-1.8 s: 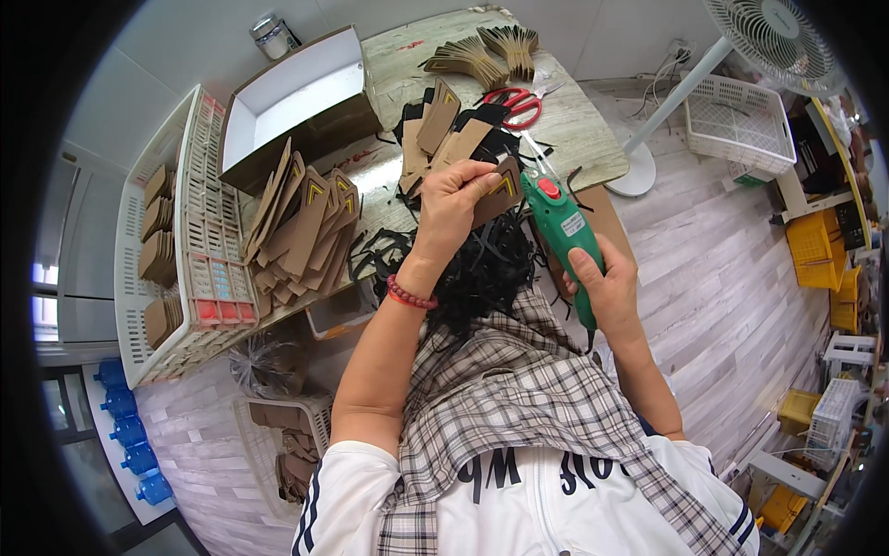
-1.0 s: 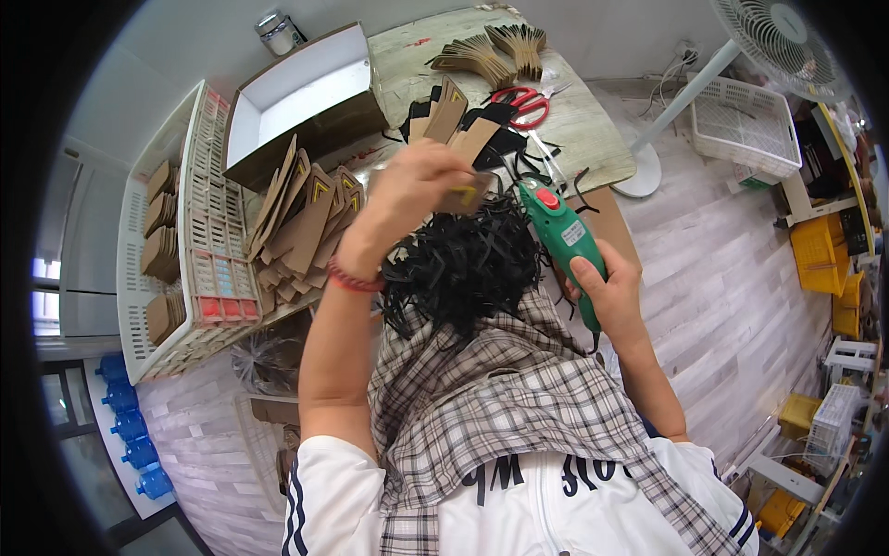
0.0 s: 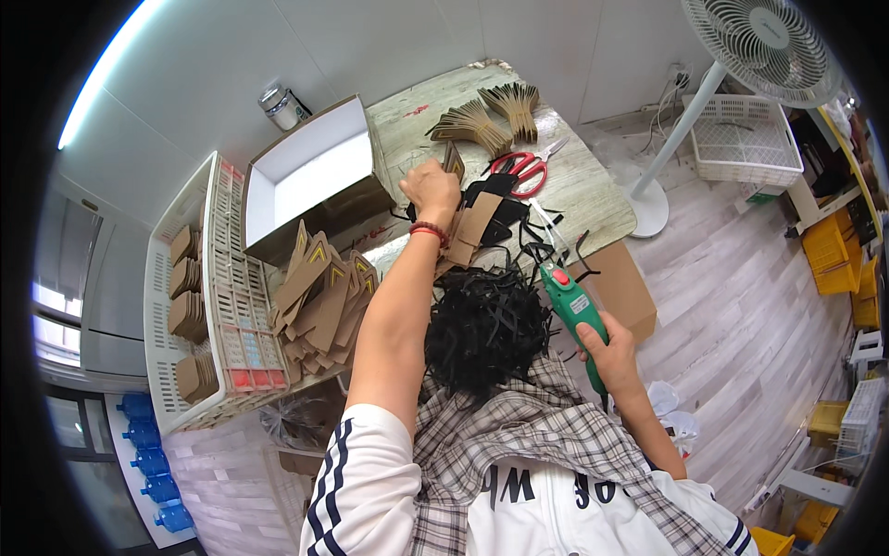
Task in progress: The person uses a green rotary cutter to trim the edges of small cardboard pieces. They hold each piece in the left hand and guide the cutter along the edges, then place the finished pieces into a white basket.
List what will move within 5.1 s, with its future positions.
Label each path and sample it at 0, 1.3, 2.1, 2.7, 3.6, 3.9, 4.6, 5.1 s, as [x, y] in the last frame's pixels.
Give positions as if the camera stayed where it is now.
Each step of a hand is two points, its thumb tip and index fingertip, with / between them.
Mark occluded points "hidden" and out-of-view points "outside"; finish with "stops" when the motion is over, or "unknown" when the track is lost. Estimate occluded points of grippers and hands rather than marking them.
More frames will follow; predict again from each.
green rotary cutter: [575, 309] [530, 295] [521, 293] [518, 299] [521, 301] [542, 295] [537, 287] [528, 284]
brown cardboard piece with yellow chevron: [453, 167] [447, 255] [453, 271] [422, 269] [434, 291] [278, 258] hidden hidden
brown cardboard piece with yellow chevron: hidden hidden hidden hidden [381, 286] [381, 286] [433, 247] [446, 259]
left hand: [446, 172]/[438, 173] [424, 225]/[420, 225] [436, 239]/[433, 237] [419, 244]/[425, 235] [439, 269]/[442, 261] [309, 241]/[306, 230] [433, 217]/[429, 215] [434, 221]/[435, 220]
right hand: [580, 327]/[580, 324] [535, 319]/[543, 312] [528, 317]/[534, 306] [527, 323]/[532, 312] [532, 326]/[537, 316] [549, 319]/[552, 309] [544, 308]/[548, 304] [534, 308]/[540, 302]

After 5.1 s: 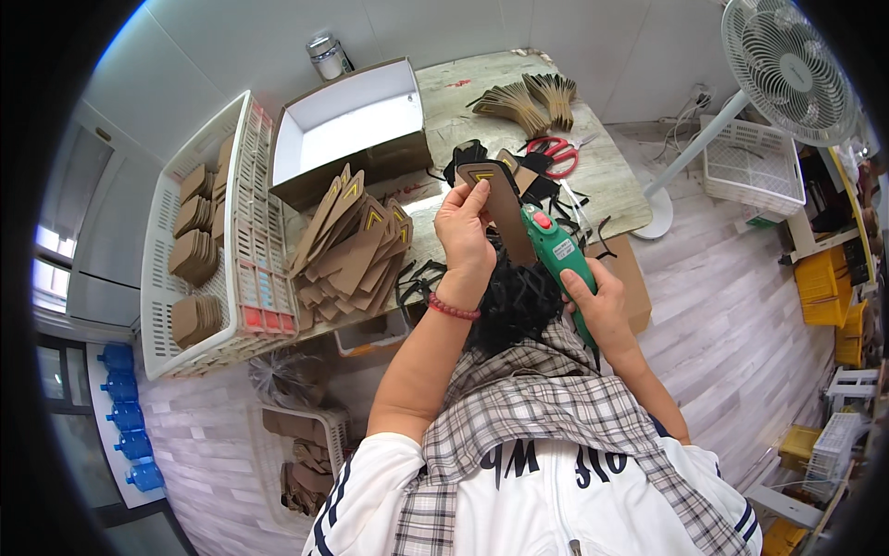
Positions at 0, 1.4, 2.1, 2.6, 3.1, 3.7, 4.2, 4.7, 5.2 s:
green rotary cutter: [558, 252] [564, 256] [581, 245] [576, 267] [566, 272] stops
brown cardboard piece with yellow chevron: [504, 211] [494, 211] [473, 195] [491, 181] [459, 196] [461, 185] [474, 192] [461, 183] [465, 186]
left hand: [481, 182]/[482, 181] [489, 196]/[495, 193] [453, 167]/[453, 164] [496, 216]/[498, 212] [497, 211]/[492, 203] [495, 218]/[496, 211] [501, 232]/[504, 226] [489, 219]/[494, 215] [496, 225]/[501, 223]
right hand: [564, 273]/[566, 271] [569, 276]/[568, 268] [588, 264]/[583, 269] [580, 288]/[581, 285] [571, 295]/[574, 287] [577, 296]/[579, 290] [575, 292]/[579, 283] [573, 302]/[577, 290] [571, 299]/[576, 288]

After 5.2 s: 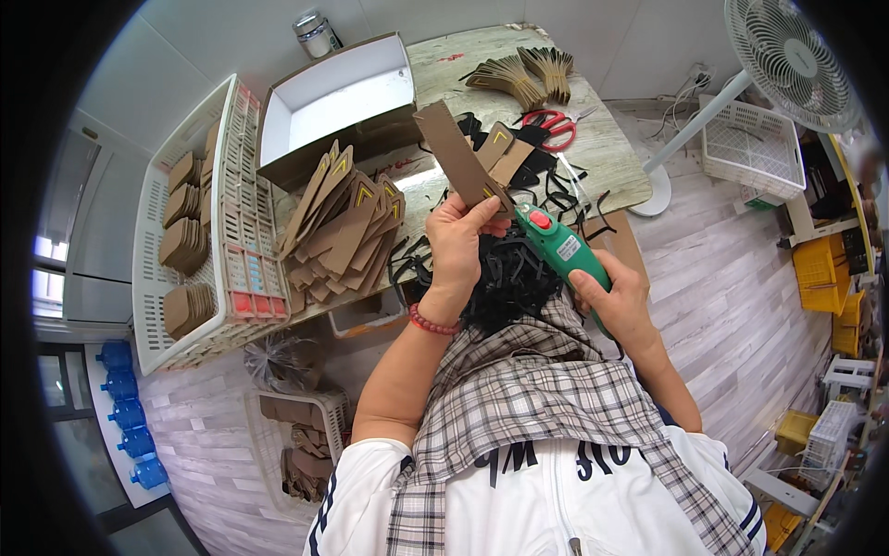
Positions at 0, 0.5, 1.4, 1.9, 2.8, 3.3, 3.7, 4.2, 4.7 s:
green rotary cutter: [564, 250] [560, 241] [588, 237] [569, 216] [567, 223] [567, 225] [567, 225] [570, 224] [571, 230]
brown cardboard piece with yellow chevron: [490, 149] [490, 149] [498, 137] [486, 158] [516, 202] [491, 199] [488, 187] [492, 200] [478, 197]
left hand: [491, 199]/[497, 196] [501, 207]/[506, 204] [505, 148]/[487, 142] [470, 129]/[468, 124] [497, 163]/[496, 160] [489, 162]/[495, 160] [489, 165]/[495, 163] [498, 184]/[499, 183] [483, 186]/[481, 180]
right hand: [572, 276]/[576, 264] [569, 266]/[571, 257] [594, 257]/[593, 261] [576, 237]/[576, 238] [571, 243]/[571, 242] [575, 249]/[573, 242] [575, 249]/[573, 243] [577, 249]/[575, 239] [582, 255]/[581, 243]

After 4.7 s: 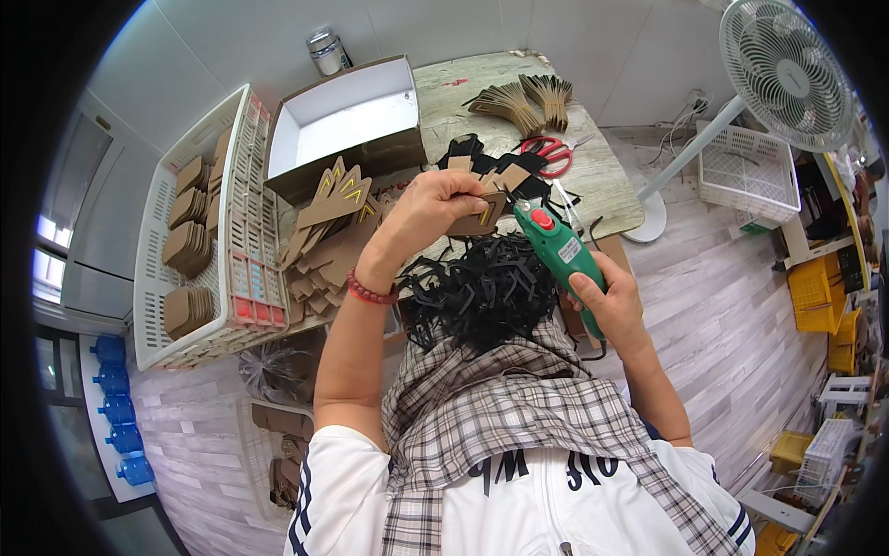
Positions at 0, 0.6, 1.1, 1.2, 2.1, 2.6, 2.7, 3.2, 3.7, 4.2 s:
green rotary cutter: [561, 253] [556, 251] [550, 256] [550, 257] [575, 251] [574, 258] [574, 257] [560, 252] [559, 255] [536, 255]
brown cardboard piece with yellow chevron: [472, 218] [471, 214] [482, 218] [482, 219] [324, 189] hidden hidden hidden hidden hidden
brown cardboard piece with yellow chevron: hidden hidden hidden hidden [459, 175] [463, 159] [466, 157] [462, 156] [475, 205] [446, 207]
left hand: [479, 209]/[478, 203] [479, 205]/[472, 205] [485, 199]/[489, 198] [485, 200]/[490, 198] [328, 181]/[315, 172] [472, 165]/[451, 148] [473, 164]/[453, 148] [461, 170]/[457, 145] [476, 199]/[478, 184] [431, 179]/[430, 176]
right hand: [570, 276]/[571, 266] [564, 275]/[565, 265] [557, 281]/[558, 273] [557, 281]/[558, 273] [580, 273]/[578, 270] [579, 277]/[579, 277] [579, 277]/[578, 275] [565, 272]/[565, 271] [564, 274]/[565, 274] [542, 276]/[546, 271]

